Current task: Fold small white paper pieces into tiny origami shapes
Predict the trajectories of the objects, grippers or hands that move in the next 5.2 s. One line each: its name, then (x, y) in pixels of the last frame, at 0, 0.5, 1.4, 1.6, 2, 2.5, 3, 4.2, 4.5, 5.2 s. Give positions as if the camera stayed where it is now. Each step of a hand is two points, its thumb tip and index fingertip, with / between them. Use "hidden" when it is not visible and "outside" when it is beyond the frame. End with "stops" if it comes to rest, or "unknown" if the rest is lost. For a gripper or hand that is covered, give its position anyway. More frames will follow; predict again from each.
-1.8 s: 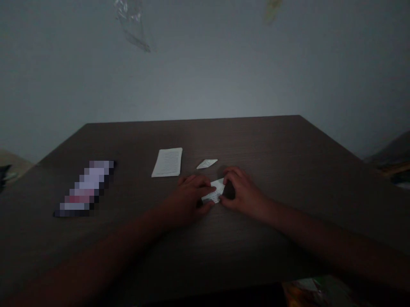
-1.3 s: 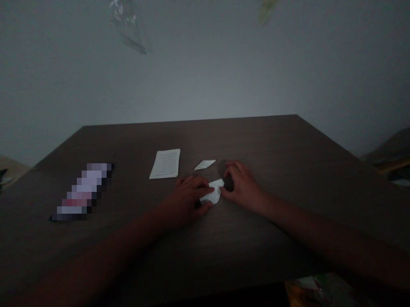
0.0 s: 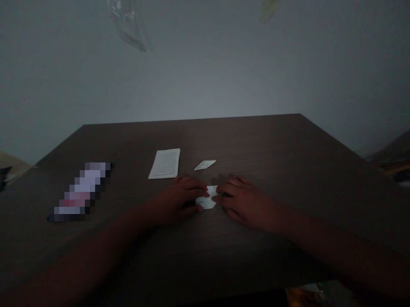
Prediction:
left hand: (199, 206)/(208, 200) (196, 200)/(210, 204) (204, 198)/(207, 201) (205, 197)/(208, 199) (205, 198)/(209, 198) (204, 204)/(207, 202) (206, 203)/(210, 201) (204, 201)/(207, 196) stops
right hand: (223, 206)/(211, 204) (220, 213)/(208, 211) (219, 216)/(213, 220) (222, 214)/(213, 217) (222, 214)/(209, 216) (222, 213)/(208, 212) (222, 208)/(205, 202) (222, 212)/(209, 212) (222, 213)/(207, 211) (219, 215)/(206, 210)

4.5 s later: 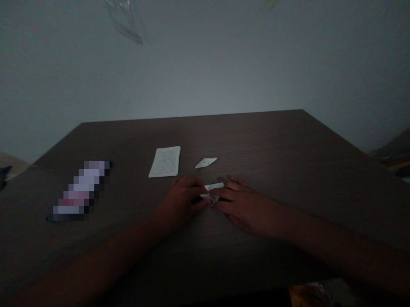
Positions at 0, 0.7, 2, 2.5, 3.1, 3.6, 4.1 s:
left hand: (206, 199)/(210, 196) (206, 197)/(207, 193) (195, 198)/(207, 199) (199, 203)/(209, 199) (202, 202)/(207, 201) (202, 201)/(206, 204) (203, 200)/(204, 206)

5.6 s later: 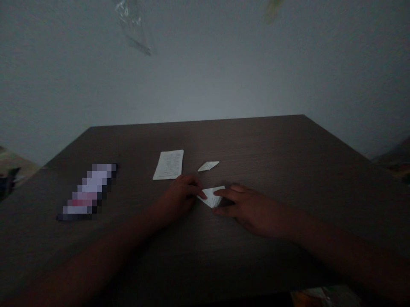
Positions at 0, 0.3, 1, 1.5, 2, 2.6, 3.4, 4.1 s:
white paper origami piece: (211, 196) (214, 197) (215, 210) (216, 203) (216, 203) (218, 204) (215, 203) (210, 195)
left hand: (189, 194)/(203, 199) (204, 203)/(208, 203) (202, 204)/(214, 206) (206, 204)/(215, 201) (206, 208)/(212, 202) (210, 206)/(215, 203) (208, 201)/(215, 197) (204, 195)/(210, 191)
right hand: (230, 213)/(210, 213) (225, 214)/(211, 212) (227, 205)/(215, 208) (223, 201)/(216, 204) (228, 204)/(222, 210) (220, 218)/(220, 209) (217, 200)/(219, 205) (215, 212)/(208, 204)

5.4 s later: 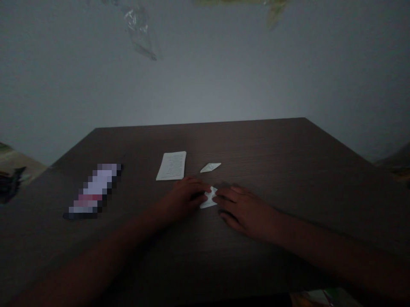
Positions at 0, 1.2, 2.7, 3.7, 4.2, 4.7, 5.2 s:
white paper origami piece: (211, 197) (213, 197) (221, 206) (224, 207) (222, 205) (228, 191) (216, 201)
left hand: (204, 197)/(211, 193) (202, 198)/(212, 196) (213, 213)/(219, 204) (215, 216)/(220, 206) (213, 213)/(222, 202) (204, 198)/(211, 181) (213, 209)/(214, 200)
right hand: (218, 214)/(209, 204) (222, 218)/(212, 200) (227, 194)/(224, 181) (230, 193)/(230, 184) (225, 194)/(226, 199) (232, 192)/(231, 191) (221, 213)/(215, 206)

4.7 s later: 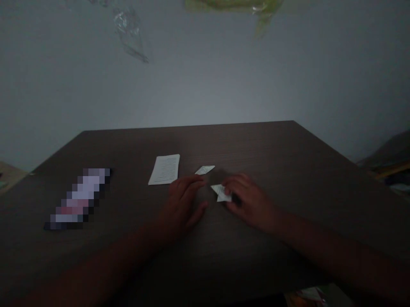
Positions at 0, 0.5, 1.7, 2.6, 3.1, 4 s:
white paper origami piece: (222, 194) (210, 203) (211, 200) (207, 201) stops
left hand: (198, 201)/(205, 184) (207, 212)/(208, 203) (200, 201)/(206, 202) (198, 205)/(205, 205) (199, 204)/(205, 204) (199, 207)/(206, 202)
right hand: (226, 195)/(225, 193) (216, 216)/(209, 209) (226, 198)/(224, 204) (214, 223)/(204, 205) (214, 230)/(201, 215) (216, 228)/(199, 215)

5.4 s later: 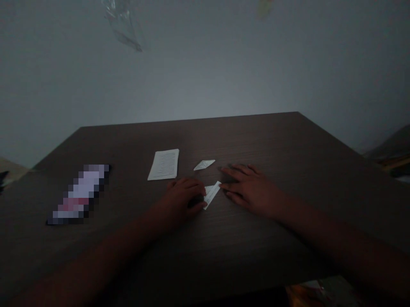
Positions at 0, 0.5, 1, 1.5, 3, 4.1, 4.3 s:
left hand: (201, 203)/(204, 199) (204, 203)/(207, 198) (206, 203)/(210, 196) (205, 200)/(210, 197) (210, 207)/(215, 199) (210, 210)/(216, 198) (210, 209)/(217, 196)
right hand: (226, 193)/(218, 188) (225, 189)/(216, 186) (225, 192)/(221, 195) (225, 194)/(219, 195) (224, 179)/(226, 174) (219, 190)/(221, 182) (217, 203)/(217, 192)

